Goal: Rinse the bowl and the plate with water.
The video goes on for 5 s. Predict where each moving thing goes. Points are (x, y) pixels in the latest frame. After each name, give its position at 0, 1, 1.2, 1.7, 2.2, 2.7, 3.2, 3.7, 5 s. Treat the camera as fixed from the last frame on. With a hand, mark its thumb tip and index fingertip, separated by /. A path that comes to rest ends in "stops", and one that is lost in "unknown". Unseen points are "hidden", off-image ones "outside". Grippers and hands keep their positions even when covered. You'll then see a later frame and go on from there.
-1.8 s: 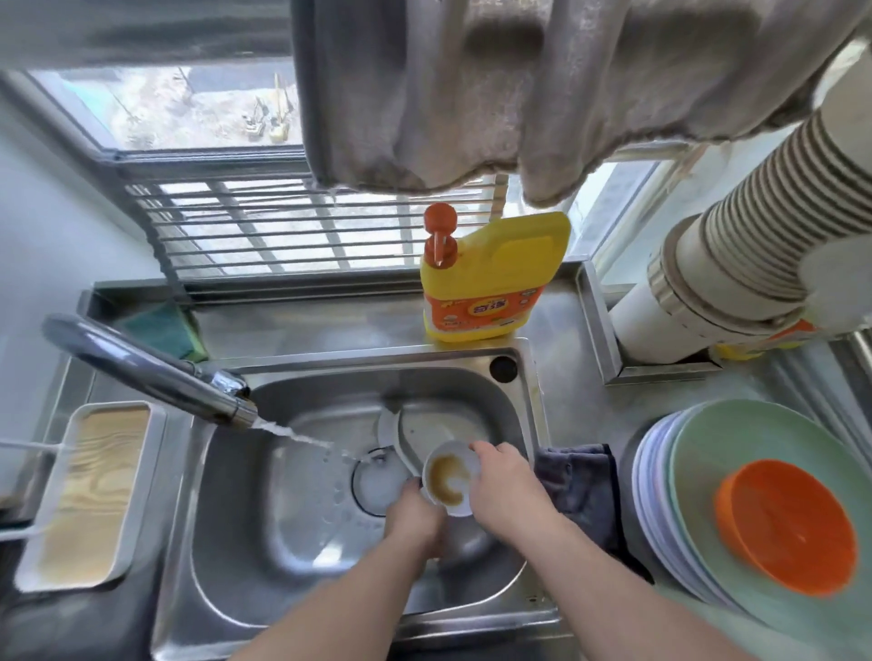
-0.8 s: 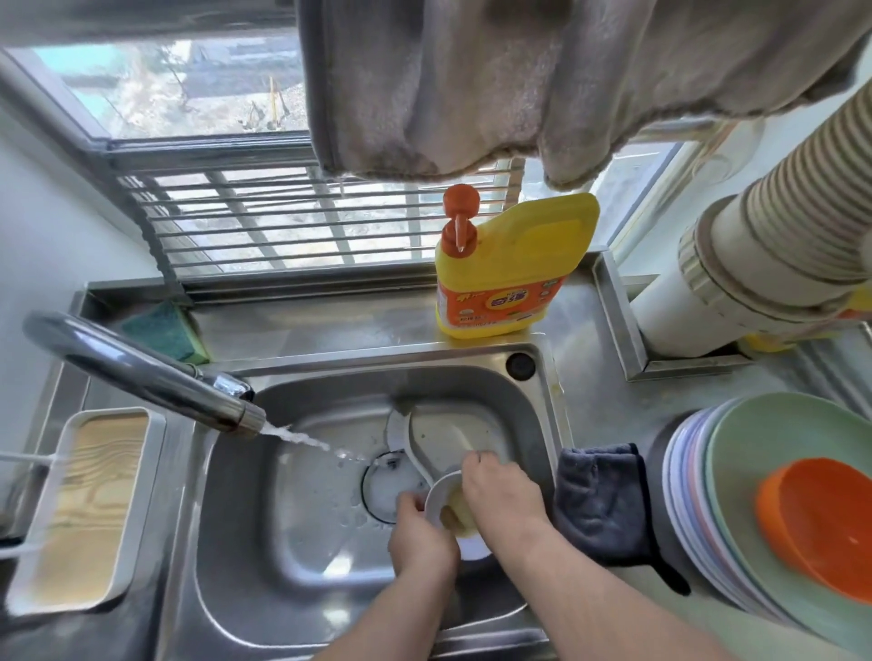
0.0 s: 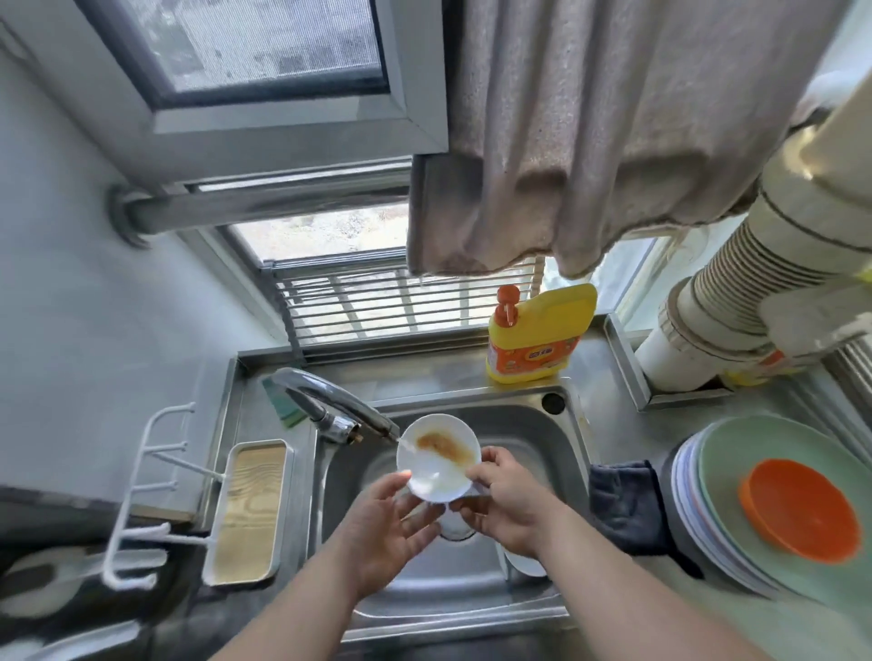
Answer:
small white bowl: (439, 457) (416, 505) (422, 505) (406, 466) (432, 485) (414, 477) (443, 505) (404, 453) (484, 467)
left hand: (416, 479)/(431, 479) (392, 482)/(427, 527) (401, 485)/(430, 525) (388, 512)/(391, 476) (416, 526)/(428, 528) (376, 517)/(387, 470) (422, 517)/(424, 535) (379, 444)/(396, 442) (428, 433)/(423, 451)
right hand: (462, 476)/(464, 465) (443, 481)/(429, 523) (452, 475)/(436, 516) (423, 491)/(420, 475) (456, 476)/(457, 483) (436, 498)/(442, 482) (475, 470)/(460, 514) (508, 495)/(500, 512) (509, 500)/(507, 447)

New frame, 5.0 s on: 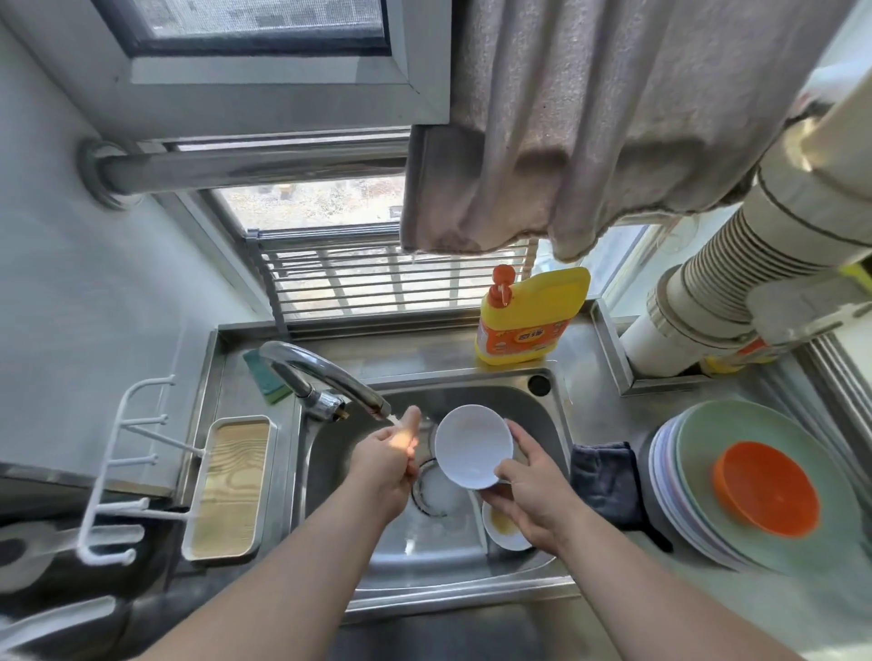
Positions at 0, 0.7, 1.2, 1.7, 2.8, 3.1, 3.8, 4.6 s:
small white bowl: (473, 446) (465, 429) (442, 456) (434, 488) (428, 501) (417, 471) (423, 474) (417, 454)
left hand: (419, 411)/(413, 429) (402, 428)/(389, 452) (355, 451)/(361, 477) (363, 460)/(376, 466) (401, 481)/(422, 518) (402, 476)/(401, 466) (396, 470)/(400, 471) (409, 476)/(397, 446)
right hand: (496, 477)/(495, 426) (479, 456)/(488, 405) (453, 485)/(457, 442) (452, 500)/(452, 476) (442, 476)/(436, 524) (462, 461)/(440, 488) (450, 457)/(433, 470) (444, 456)/(428, 456)

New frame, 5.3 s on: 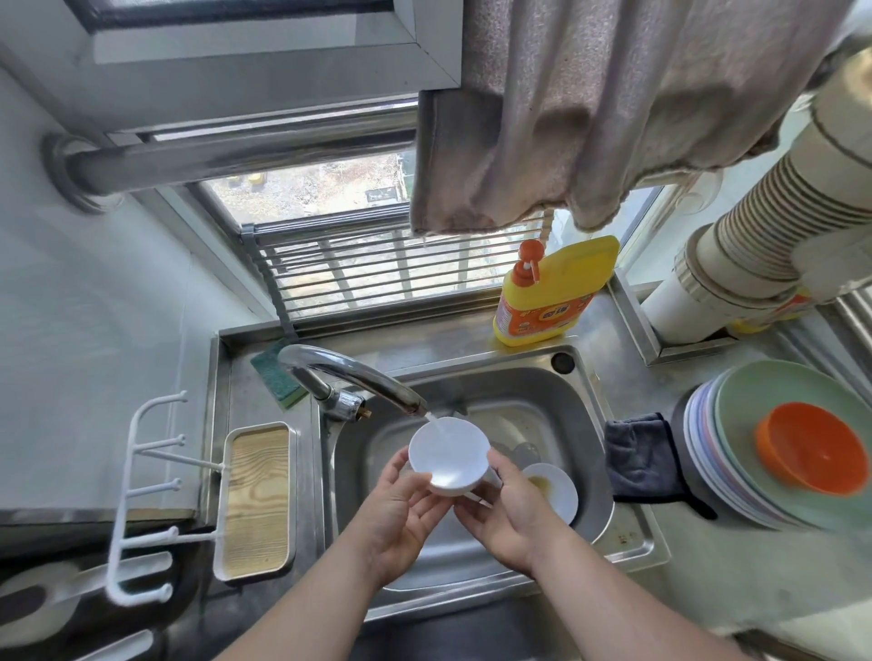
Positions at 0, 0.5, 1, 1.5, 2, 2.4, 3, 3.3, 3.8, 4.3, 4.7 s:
small white bowl: (450, 455) (453, 492) (431, 452) (459, 512) (687, 416) (817, 439) stops
small white bowl: (549, 492) (549, 492) (549, 492) (549, 492) (549, 492) (549, 492) (549, 492) (544, 496) (491, 449) (476, 450) (464, 452)
left hand: (438, 485)/(427, 449) (434, 495)/(437, 503) (417, 451)/(431, 460) (456, 531)/(448, 556) (678, 441)/(653, 395) (799, 441)/(840, 432) (532, 502)/(540, 481) (527, 505)/(527, 513) (452, 461)/(480, 468) (403, 451)/(431, 473) (416, 432)/(439, 436)
right hand: (481, 452)/(458, 464) (479, 452)/(472, 490) (520, 491)/(510, 500) (525, 504)/(518, 510) (766, 417)/(731, 408) outside/(866, 462) (598, 438)/(575, 425) (542, 476)/(539, 461) (511, 436)/(496, 430) (492, 479)/(493, 443) (471, 482)/(490, 455)

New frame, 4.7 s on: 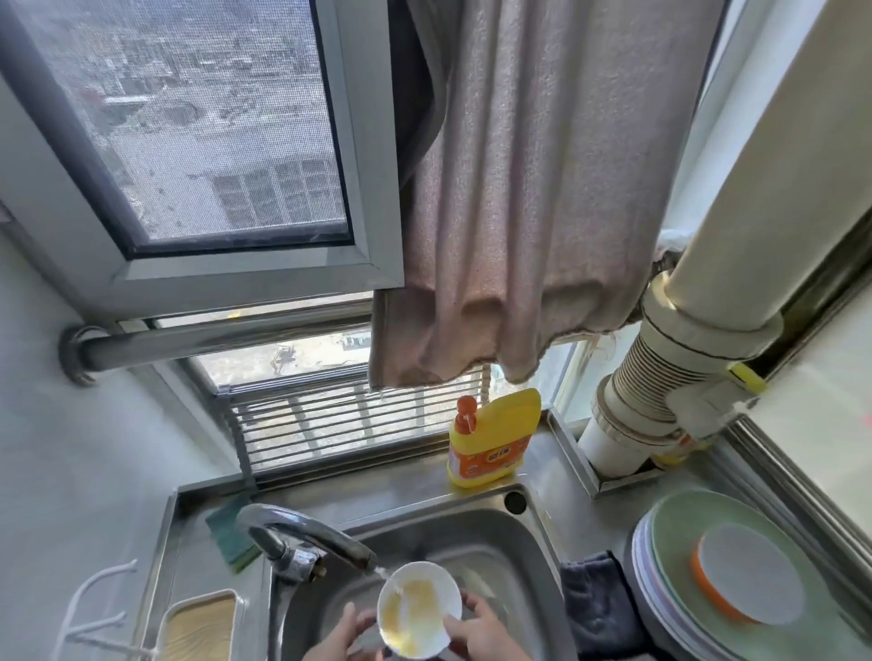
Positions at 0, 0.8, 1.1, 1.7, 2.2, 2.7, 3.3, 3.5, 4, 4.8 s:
small white bowl: (420, 609) (400, 595) (391, 593) (391, 626) (405, 577) (413, 593) (389, 597) (395, 598) (473, 578) (382, 623)
left hand: (371, 589)/(395, 592) (389, 596)/(403, 597) (369, 586)/(388, 586) (355, 607)/(376, 604) (383, 571)/(400, 570) (404, 627)/(409, 634) (359, 591)/(373, 562) (366, 594)/(389, 588) (407, 578)/(400, 575) (375, 635)/(375, 633)
right hand: (428, 646)/(449, 611) (447, 605)/(436, 622) (450, 604)/(445, 610) (453, 606)/(446, 610) (454, 609)/(444, 601) (427, 588)/(418, 583) (416, 633)/(408, 599) (415, 621)/(416, 583) (494, 592)/(492, 575) (409, 649)/(389, 657)

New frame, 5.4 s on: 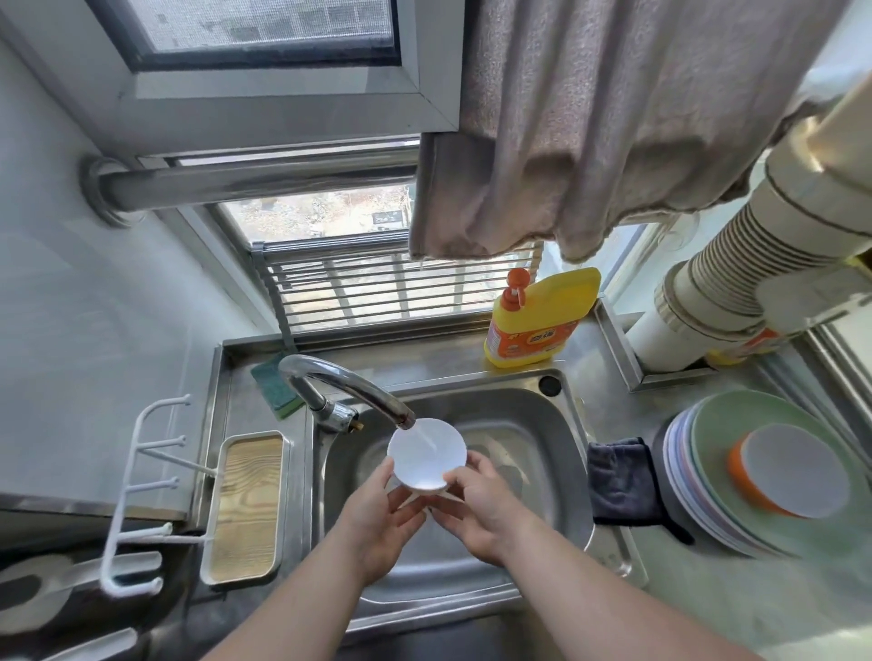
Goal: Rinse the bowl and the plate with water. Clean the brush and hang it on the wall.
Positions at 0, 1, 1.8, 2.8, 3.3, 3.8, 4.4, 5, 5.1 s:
small white bowl: (426, 454) (422, 453) (433, 470) (505, 463) (542, 440) (796, 453) (796, 467) stops
white dish brush: (503, 484) (503, 484) (503, 484) (503, 484) (503, 484) (503, 484) (503, 484) (478, 470) (472, 469)
left hand: (400, 457)/(417, 464) (421, 480)/(405, 436) (425, 508)/(438, 465) (439, 485)/(448, 492) (511, 434)/(523, 445) (785, 447)/(774, 447) (533, 493)/(541, 492) (461, 479)/(494, 493) (471, 482)/(492, 493)
right hand: (445, 482)/(449, 456) (434, 494)/(419, 490) (467, 481)/(448, 466) (495, 482)/(507, 437) (580, 429)/(568, 420) outside/(860, 473) (591, 464)/(574, 443) (491, 510)/(482, 504) (493, 501)/(480, 500)

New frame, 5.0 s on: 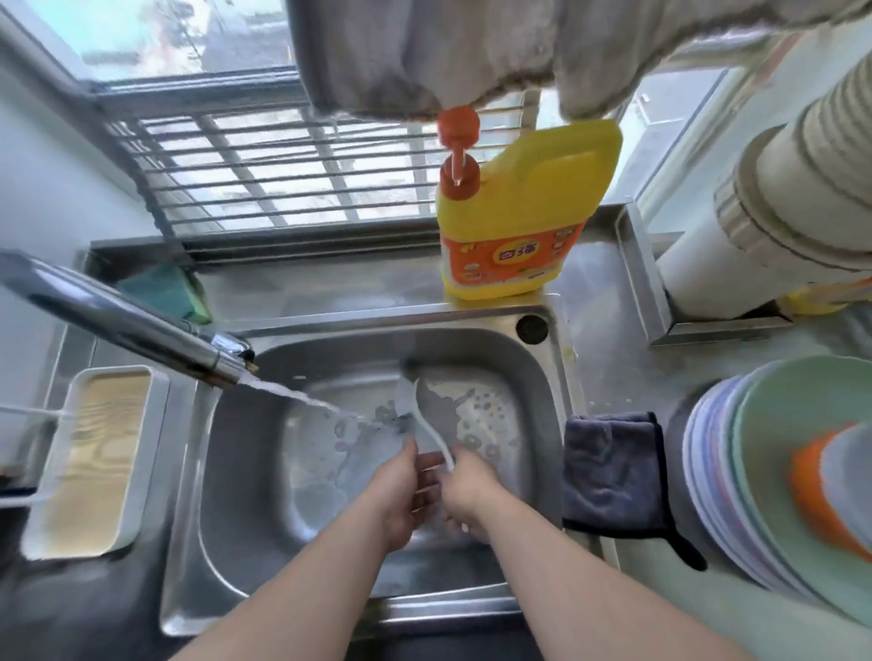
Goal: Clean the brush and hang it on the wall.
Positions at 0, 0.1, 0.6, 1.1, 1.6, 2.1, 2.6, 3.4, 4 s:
white dish brush: (429, 431) (417, 431) (321, 408) (355, 467) (359, 462) (384, 445) (350, 422) (338, 431) (230, 410)
left hand: (406, 441)/(448, 460) (414, 446)/(441, 462) (342, 450)/(366, 446) (250, 398)/(300, 409) (229, 383)/(291, 404) (237, 381)/(310, 414) (216, 372)/(284, 394) (271, 403)/(271, 370) (149, 402)/(153, 371)
right hand: (440, 482)/(430, 472) (440, 473)/(426, 469) (370, 447)/(345, 452) (432, 520)/(413, 511) (434, 522)/(422, 500) (472, 496)/(458, 473) (420, 455)/(416, 422) (405, 475)/(417, 450) (302, 429)/(309, 405)

